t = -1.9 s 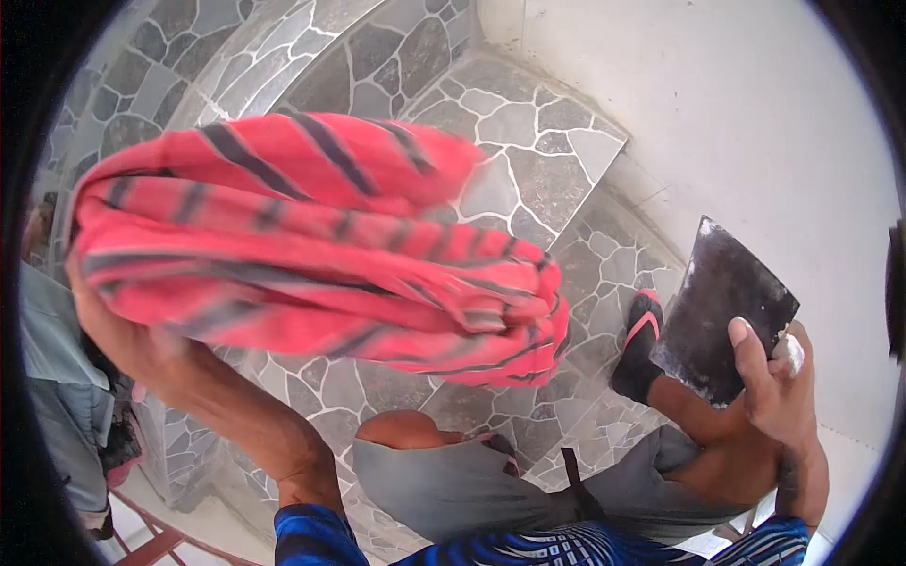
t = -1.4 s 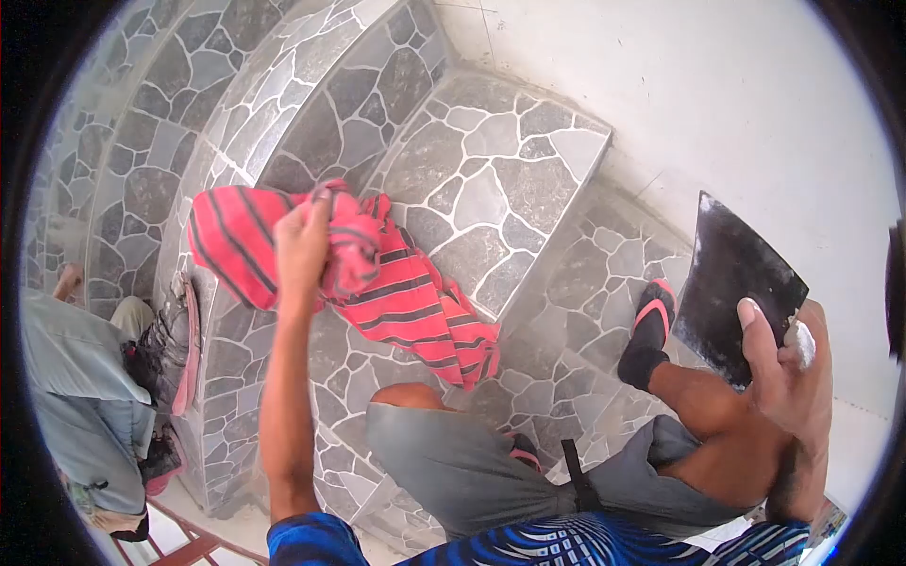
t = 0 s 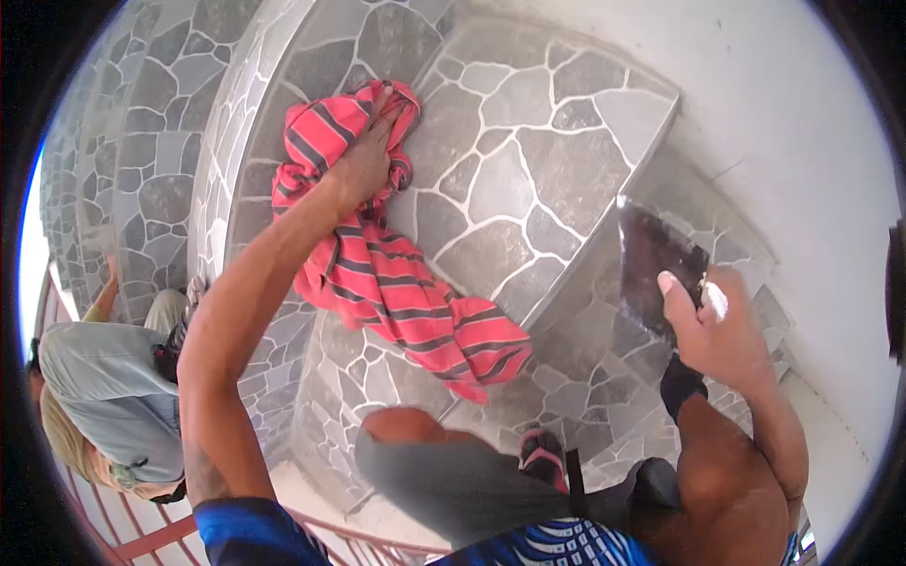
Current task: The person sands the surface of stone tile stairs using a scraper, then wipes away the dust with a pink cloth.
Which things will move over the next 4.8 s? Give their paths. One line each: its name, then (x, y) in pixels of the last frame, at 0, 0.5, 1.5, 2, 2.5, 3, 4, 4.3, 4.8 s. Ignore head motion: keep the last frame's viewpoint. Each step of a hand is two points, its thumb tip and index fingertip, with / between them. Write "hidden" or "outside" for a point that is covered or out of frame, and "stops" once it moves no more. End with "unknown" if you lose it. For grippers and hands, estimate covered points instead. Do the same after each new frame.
pink striped cloth: (375, 262) (383, 240) (390, 260) (377, 266) (398, 242) (391, 292) (384, 250) (414, 221) (379, 261)
flat metal scraper: (658, 269) (664, 260) (705, 275) (671, 279) (667, 288) (551, 207) (527, 166) stops
left hand: (378, 164)/(390, 121) (383, 150)/(380, 127) (397, 146)/(416, 105) (381, 169)/(392, 144) (388, 162)/(387, 150) (367, 243)/(363, 258) (229, 143)/(217, 112) (269, 145)/(236, 104) (276, 125)/(246, 85)
right hand: (664, 277)/(670, 280) (671, 287)/(672, 293) (714, 295)/(714, 292) (682, 302)/(686, 298) (679, 301)/(685, 304) (556, 192)/(574, 195) (429, 86)/(422, 98) (442, 48)/(449, 51) (392, 103)/(407, 105)

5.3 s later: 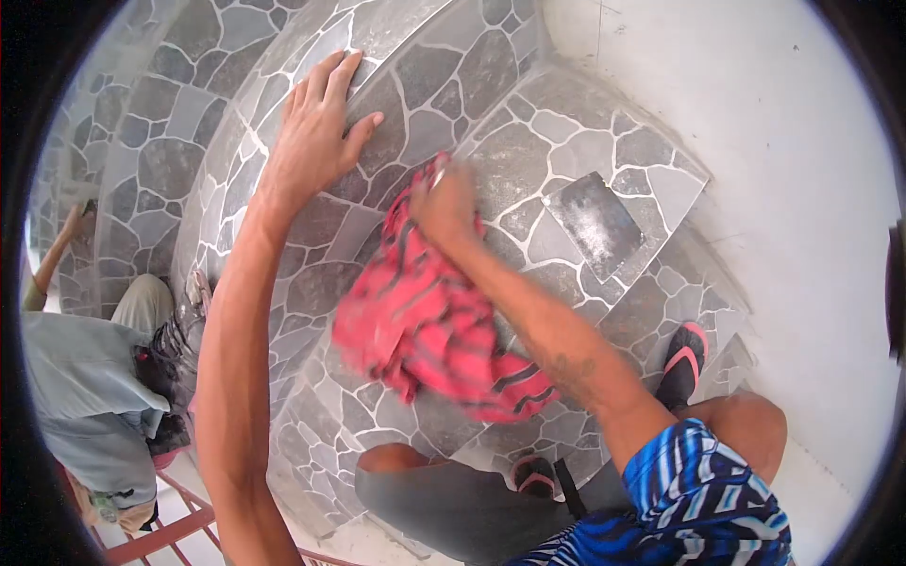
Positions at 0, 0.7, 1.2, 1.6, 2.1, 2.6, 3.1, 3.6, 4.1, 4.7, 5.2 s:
pink striped cloth: (425, 311) (438, 298) (464, 269) (474, 251) (468, 258) (452, 298) (445, 304) (472, 250) (446, 353) (471, 300) (492, 235)
right hand: (438, 157)/(448, 155) (455, 147)/(460, 140) (481, 116)/(488, 115) (506, 81)/(517, 84) (508, 82)/(521, 85) (472, 125)/(477, 127) (450, 146)/(458, 142) (492, 103)/(501, 106) (413, 217)/(426, 198) (504, 108)/(509, 115) (516, 69)/(532, 62)

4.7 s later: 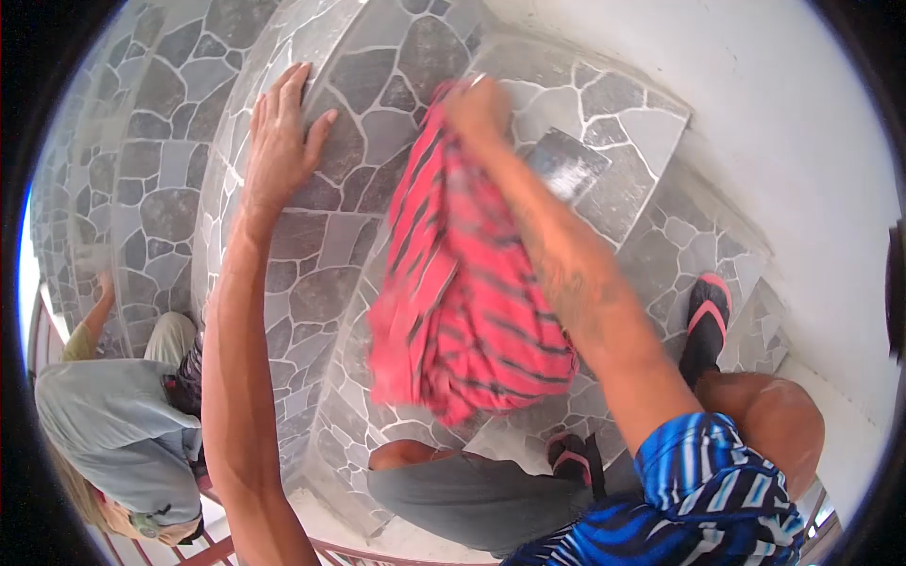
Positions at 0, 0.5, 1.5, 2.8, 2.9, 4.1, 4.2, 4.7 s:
pink striped cloth: (464, 283) (478, 215) (460, 250) (529, 329) (548, 326) (709, 247) stops
left hand: (330, 111)/(309, 65) (324, 114)/(298, 68) (329, 103)/(311, 56) (325, 102)/(313, 59) (324, 102)/(312, 57) (355, 113)/(334, 59) (469, 178)/(473, 118) (563, 248)/(574, 199)
right hand: (456, 88)/(466, 94) (463, 48)/(479, 37) (425, 135)/(436, 120) (580, 212)/(580, 179) (649, 208)/(651, 176) (669, 157)/(698, 133) (652, 200)/(682, 172) (683, 161)/(704, 145)

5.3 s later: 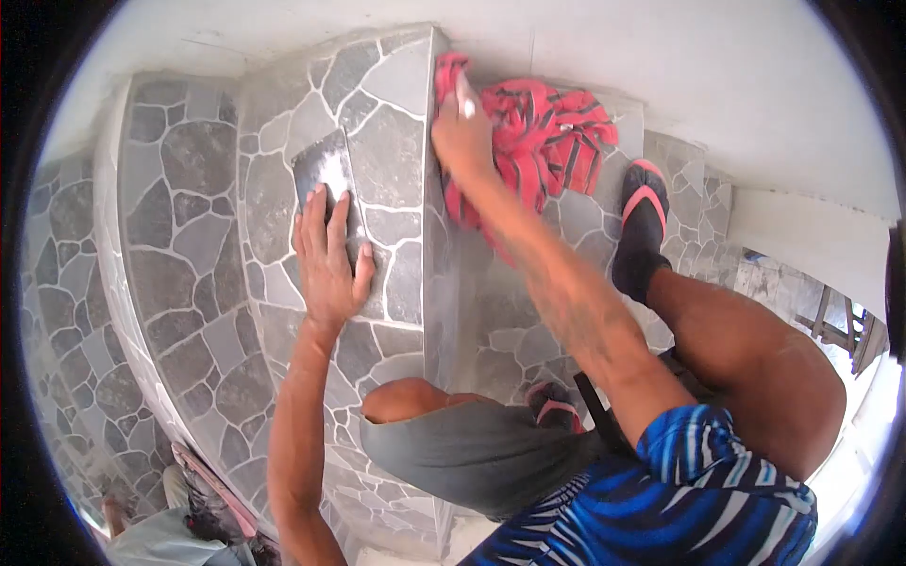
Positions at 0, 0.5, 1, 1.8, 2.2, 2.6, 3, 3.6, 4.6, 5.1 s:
pink striped cloth: (531, 139) (528, 143) (531, 140) (537, 167) (524, 170) (527, 157) (530, 157) (528, 150) (542, 156) (526, 181)
right hand: (449, 97)/(456, 77) (452, 73)/(459, 67) (452, 72)/(455, 64) (470, 161)/(469, 140) (463, 110)/(466, 96) (458, 87)/(459, 77) (447, 81)/(453, 68) (448, 71)/(447, 52) (449, 128)/(448, 124) (464, 140)/(470, 141)

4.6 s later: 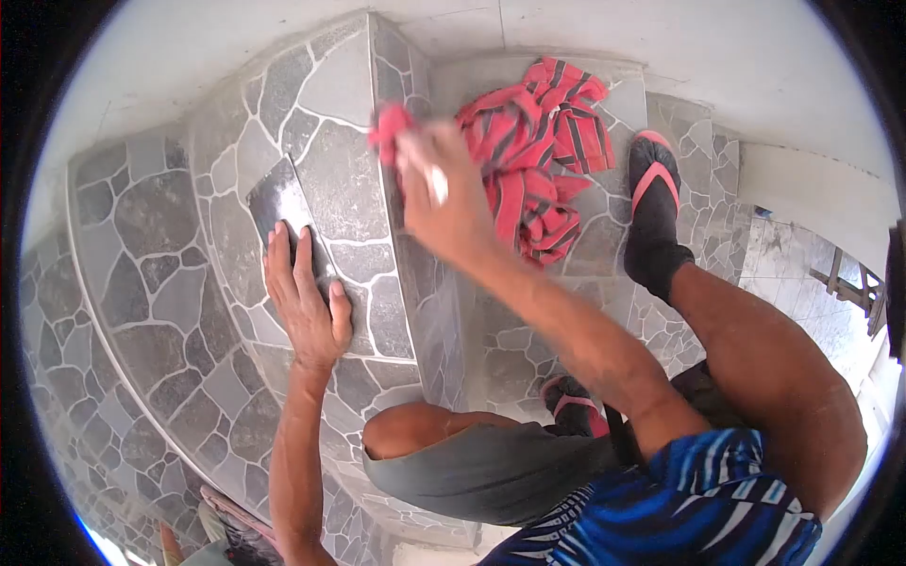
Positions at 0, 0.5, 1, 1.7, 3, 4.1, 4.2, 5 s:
pink striped cloth: (527, 153) (516, 168) (508, 200) (507, 274) (476, 321) (505, 382) (489, 336) (505, 283)
left hand: (334, 276)/(303, 231) (332, 278)/(306, 231) (332, 279)/(305, 232) (330, 290)/(302, 250) (419, 428)/(381, 411) (418, 431)/(387, 413) (422, 429)/(388, 410) (422, 428)/(390, 406)
right hand: (406, 136)/(404, 130) (438, 131)/(447, 130) (433, 98)/(442, 97) (407, 262)/(404, 244) (415, 229)/(415, 211) (419, 353)/(421, 337) (406, 218)/(410, 197) (407, 207)/(406, 188)

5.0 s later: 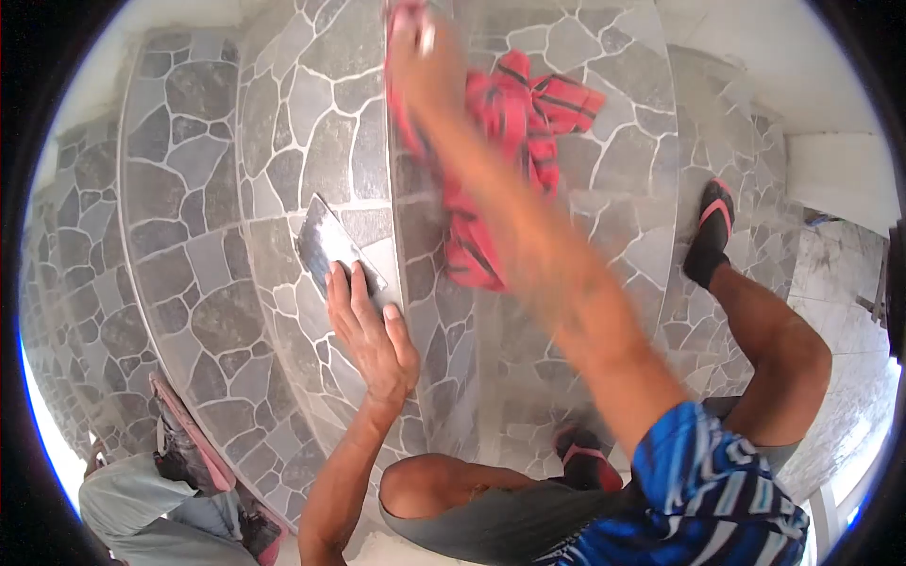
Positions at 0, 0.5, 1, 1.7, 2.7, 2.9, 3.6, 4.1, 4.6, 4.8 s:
pink striped cloth: (510, 141) (481, 182) (527, 195) (521, 196) (518, 287) (525, 287) (527, 284) (506, 257) (470, 188) (456, 147)
right hand: (402, 34)/(409, 36) (419, 6)/(426, 16) (443, 185)/(451, 188) (427, 161)/(430, 144) (459, 207)/(460, 201) (438, 222)/(442, 209) (460, 246)/(462, 224) (416, 272)/(416, 254) (388, 71)/(402, 64) (386, 190)/(377, 153)

